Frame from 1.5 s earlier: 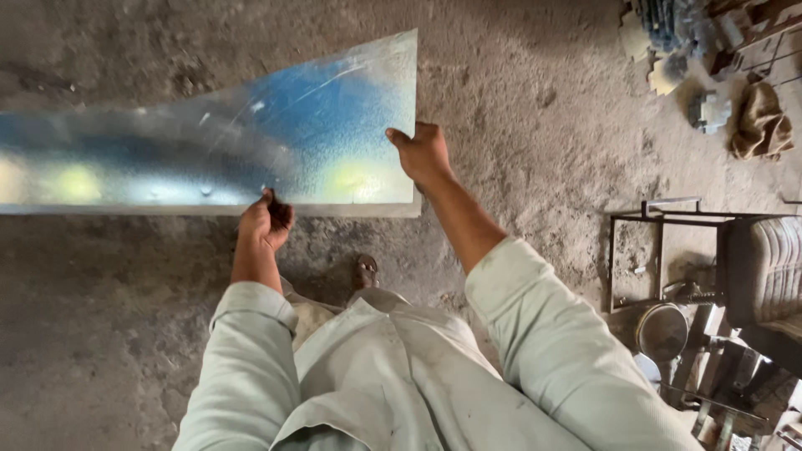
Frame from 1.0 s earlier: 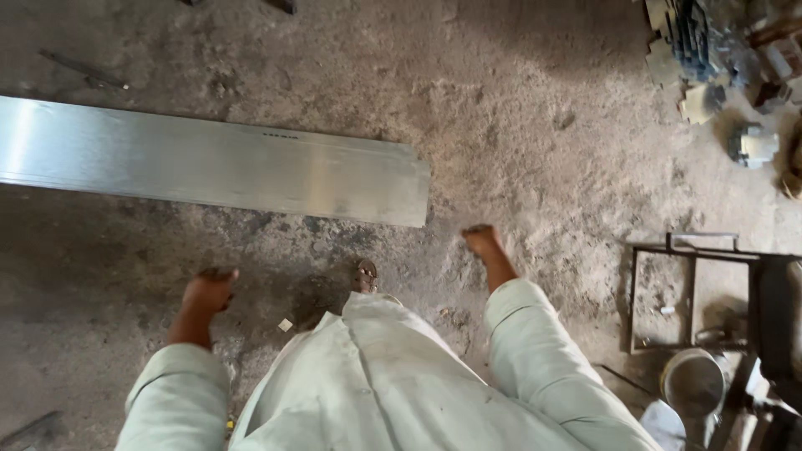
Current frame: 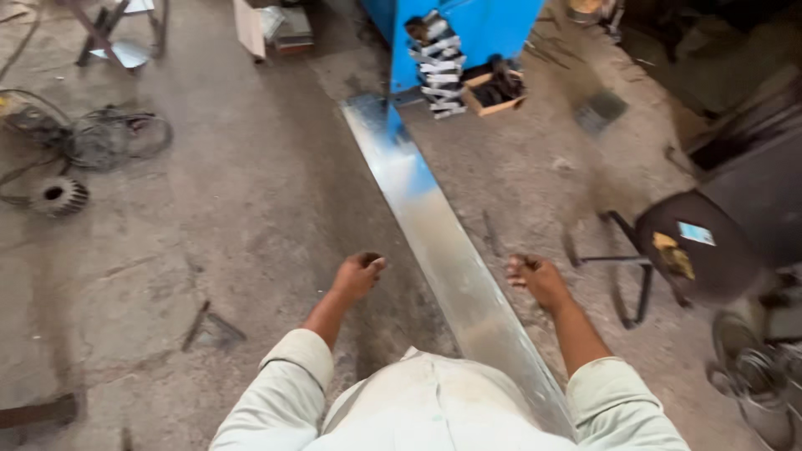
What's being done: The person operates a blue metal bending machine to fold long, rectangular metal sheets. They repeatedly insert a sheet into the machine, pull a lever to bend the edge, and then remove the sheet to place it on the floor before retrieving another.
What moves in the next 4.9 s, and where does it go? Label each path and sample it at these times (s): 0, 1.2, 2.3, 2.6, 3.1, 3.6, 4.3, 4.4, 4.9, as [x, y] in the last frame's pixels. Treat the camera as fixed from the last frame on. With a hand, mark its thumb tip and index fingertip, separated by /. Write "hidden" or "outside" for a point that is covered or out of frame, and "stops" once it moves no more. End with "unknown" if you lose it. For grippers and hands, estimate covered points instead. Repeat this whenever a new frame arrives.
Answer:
left hand: [381, 260]/[381, 259] [190, 79]/[197, 88] outside/[165, 9] outside/[172, 7] outside/[183, 1] outside outside outside outside
right hand: [514, 259]/[510, 256] [308, 23]/[308, 29] outside outside outside outside outside outside outside

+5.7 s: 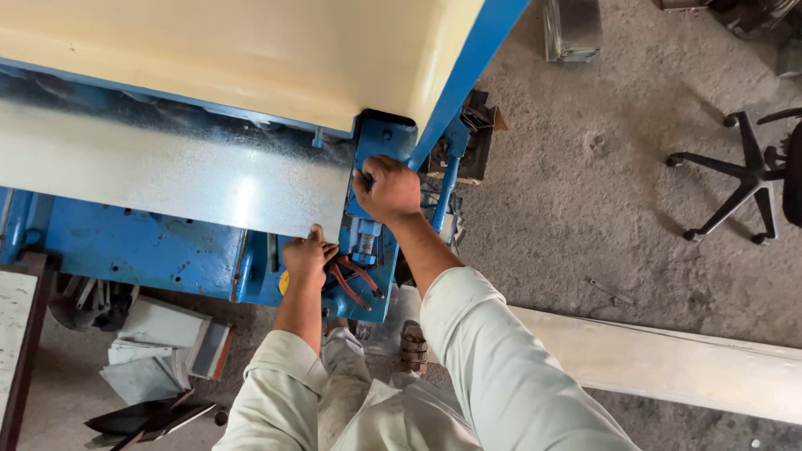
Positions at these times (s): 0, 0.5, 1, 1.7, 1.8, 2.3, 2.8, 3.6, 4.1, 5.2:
long galvanized metal sheet: [169, 157] [169, 156] [174, 160] [128, 155] [122, 160] [137, 165] [156, 160] [179, 165] stops
left hand: [318, 226]/[323, 235] [297, 231]/[300, 226] [305, 232]/[309, 231] [308, 228]/[313, 235] [312, 226]/[318, 234] [309, 226]/[315, 228] [310, 229]/[313, 229] [308, 229]/[316, 230] [307, 230]/[317, 231] [331, 235]/[319, 230]

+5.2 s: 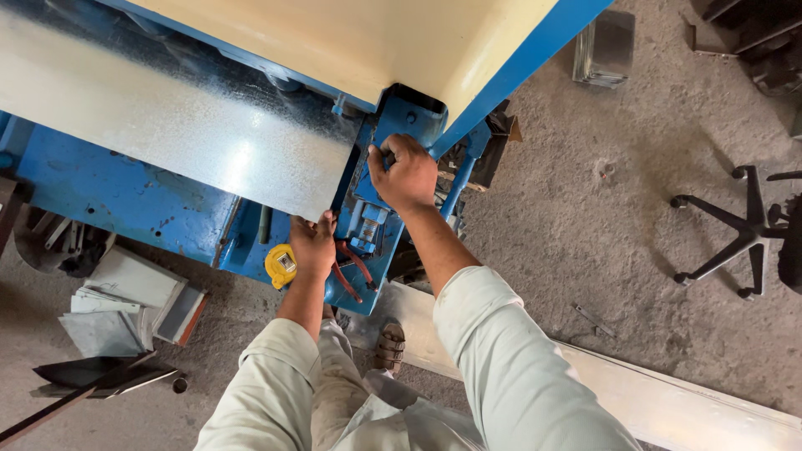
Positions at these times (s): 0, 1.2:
long galvanized metal sheet: [169, 113] [202, 117]

